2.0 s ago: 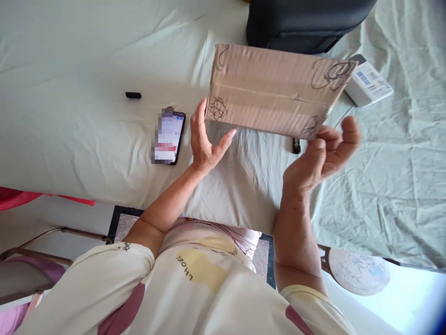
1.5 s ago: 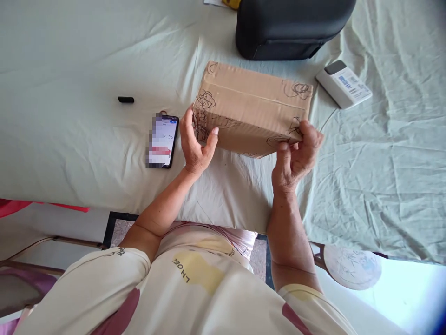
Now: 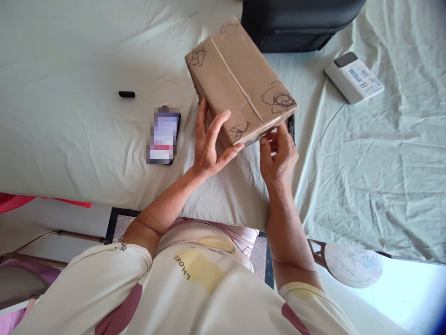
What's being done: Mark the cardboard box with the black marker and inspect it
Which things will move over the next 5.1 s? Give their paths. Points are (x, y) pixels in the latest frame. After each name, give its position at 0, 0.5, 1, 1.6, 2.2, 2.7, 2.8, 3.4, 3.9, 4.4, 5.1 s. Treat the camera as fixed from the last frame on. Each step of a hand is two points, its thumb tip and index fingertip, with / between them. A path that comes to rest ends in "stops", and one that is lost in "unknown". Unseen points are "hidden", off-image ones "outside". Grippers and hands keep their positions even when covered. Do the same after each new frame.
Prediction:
brown cardboard box with scribbles: (240, 85) (241, 78) (254, 79) (250, 84) (270, 79) (252, 78) (251, 76) (257, 80) (245, 76) (253, 78) (249, 92)
left hand: (240, 148)/(229, 111) (214, 131)/(207, 102) (216, 126)/(211, 117) (224, 130)/(213, 124) (233, 133)/(218, 109) (223, 131)/(215, 105) (224, 130)/(214, 108) (224, 126)/(224, 111) (212, 121)/(221, 118) (225, 128)/(208, 100) (211, 120)/(208, 116)
right hand: (262, 140)/(271, 117) (274, 134)/(277, 118) (276, 136)/(284, 111) (258, 143)/(258, 138) (308, 130)/(304, 127) (272, 137)/(283, 118) (265, 140)/(283, 117) (256, 141)/(265, 124) (259, 140)/(268, 121) (272, 137)/(274, 126) (262, 140)/(275, 122)

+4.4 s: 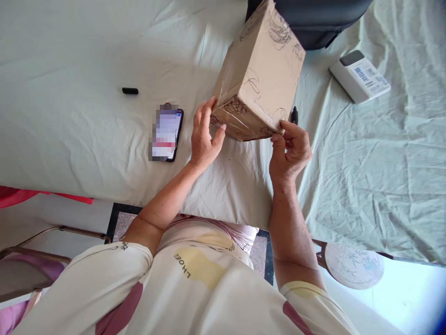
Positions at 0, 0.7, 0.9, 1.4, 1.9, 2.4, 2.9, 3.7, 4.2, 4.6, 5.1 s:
brown cardboard box with scribbles: (258, 74) (253, 88) (253, 91) (254, 78) (264, 76) (264, 74) (263, 72) (246, 67) (251, 68) (252, 71) (252, 72)
left hand: (228, 125)/(211, 97) (214, 117)/(211, 113) (206, 114)/(209, 115) (194, 111)/(204, 107) (195, 108)/(216, 107) (206, 111)/(211, 107) (225, 114)/(220, 100) (217, 114)/(204, 101) (246, 136)/(197, 98) unknown
right hand: (276, 135)/(278, 124) (265, 138)/(278, 120) (262, 142)/(275, 122) (259, 142)/(273, 122) (277, 146)/(286, 118) (275, 142)/(289, 117) (254, 142)/(290, 110) (245, 147)/(249, 126) (239, 150)/(245, 128) (241, 146)/(246, 131) (242, 144)/(245, 131)

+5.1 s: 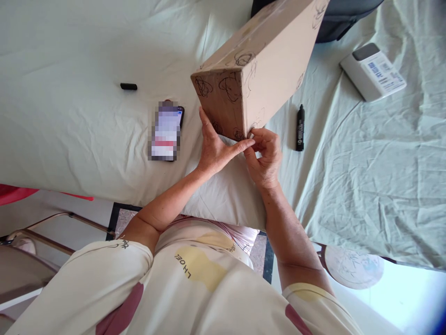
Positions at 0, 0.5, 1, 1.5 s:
brown cardboard box with scribbles: (258, 67) (267, 70) (295, 69) (293, 76)
left hand: (255, 138)/(199, 101) (246, 135)/(205, 97) (233, 134)/(219, 88) (224, 123)/(225, 92)
right hand: (245, 145)/(249, 131) (240, 147)/(249, 132) (285, 131)/(320, 108) (334, 123)/(326, 123)

